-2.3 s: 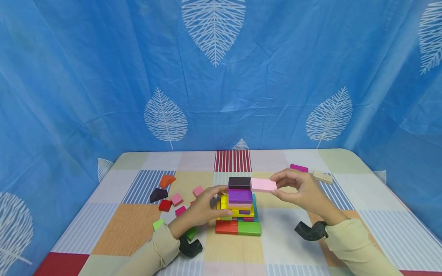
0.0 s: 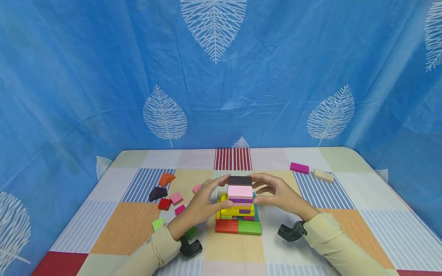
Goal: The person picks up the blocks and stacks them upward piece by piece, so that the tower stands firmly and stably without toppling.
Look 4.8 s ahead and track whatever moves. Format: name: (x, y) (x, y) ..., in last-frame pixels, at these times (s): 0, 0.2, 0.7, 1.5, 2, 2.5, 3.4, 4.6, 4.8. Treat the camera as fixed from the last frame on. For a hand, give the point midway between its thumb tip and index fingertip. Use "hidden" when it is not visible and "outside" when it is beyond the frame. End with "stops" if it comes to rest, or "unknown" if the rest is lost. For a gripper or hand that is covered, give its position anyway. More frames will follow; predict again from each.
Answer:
pink square block: (197, 188) (197, 188) (197, 188) (197, 188) (199, 191) (210, 178) (234, 177) stops
left hand: (233, 189) (232, 189) (232, 186) (200, 187) (199, 193) (210, 180) (235, 179) (199, 204) (199, 208)

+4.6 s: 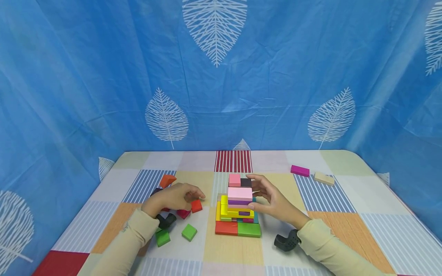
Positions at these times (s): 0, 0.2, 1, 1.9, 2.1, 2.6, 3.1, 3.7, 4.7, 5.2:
orange-red square block: (196, 205) (196, 206) (215, 174) (248, 178) stops
pink square block: (177, 199) (177, 199) (177, 199) (177, 199) (177, 199) (177, 199) (177, 199) (177, 199) (176, 199) (190, 185)
left hand: (200, 205) (200, 209) (217, 178) (250, 181) (249, 182) (248, 183) (242, 183) (219, 173) (178, 203) (191, 190)

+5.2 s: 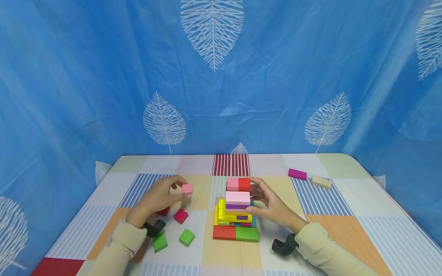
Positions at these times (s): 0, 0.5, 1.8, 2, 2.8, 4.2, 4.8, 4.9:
pink square block: (187, 189) (214, 188) (231, 193) stops
magenta square block: (181, 216) (181, 216) (181, 216) (181, 216) (181, 216) (225, 184) (245, 192) (245, 192)
left hand: (188, 193) (214, 190) (232, 195) (228, 192) (184, 212) (224, 186) (243, 194) (243, 195)

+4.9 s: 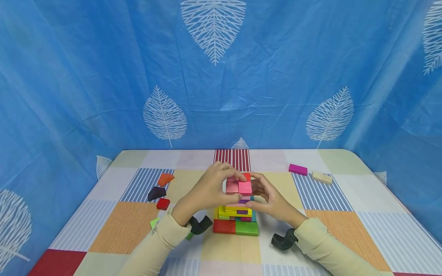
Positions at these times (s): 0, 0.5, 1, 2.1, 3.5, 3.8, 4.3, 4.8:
red square block: (163, 204) (163, 204) (163, 204) (163, 204) (163, 204) (163, 204) (173, 196) (199, 180)
left hand: (244, 191) (237, 183) (229, 184) (230, 184) (169, 196) (163, 205) (175, 199) (200, 181)

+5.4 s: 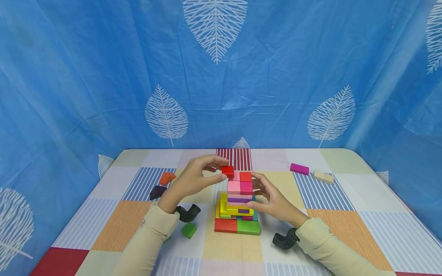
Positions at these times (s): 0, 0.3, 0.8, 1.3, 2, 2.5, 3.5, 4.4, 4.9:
green square block: (189, 230) (189, 230) (189, 230) (189, 230) (189, 230) (194, 231) (218, 161) (249, 174) (246, 174)
left hand: (228, 170) (233, 171) (235, 173) (222, 173) (191, 226) (194, 234) (218, 165) (249, 176) (247, 176)

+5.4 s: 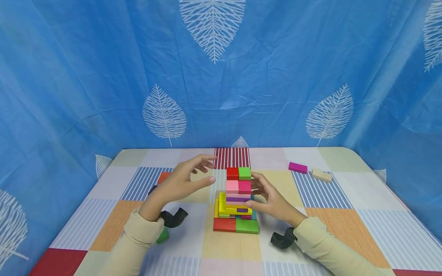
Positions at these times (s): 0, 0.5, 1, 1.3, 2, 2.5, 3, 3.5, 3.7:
lime green square block: (156, 221) (156, 221) (156, 221) (159, 218) (197, 195) (223, 184) (232, 185) stops
left hand: (217, 170) (191, 200) (156, 226) (159, 222) (199, 198) (224, 187) (232, 187) (233, 186) (227, 185)

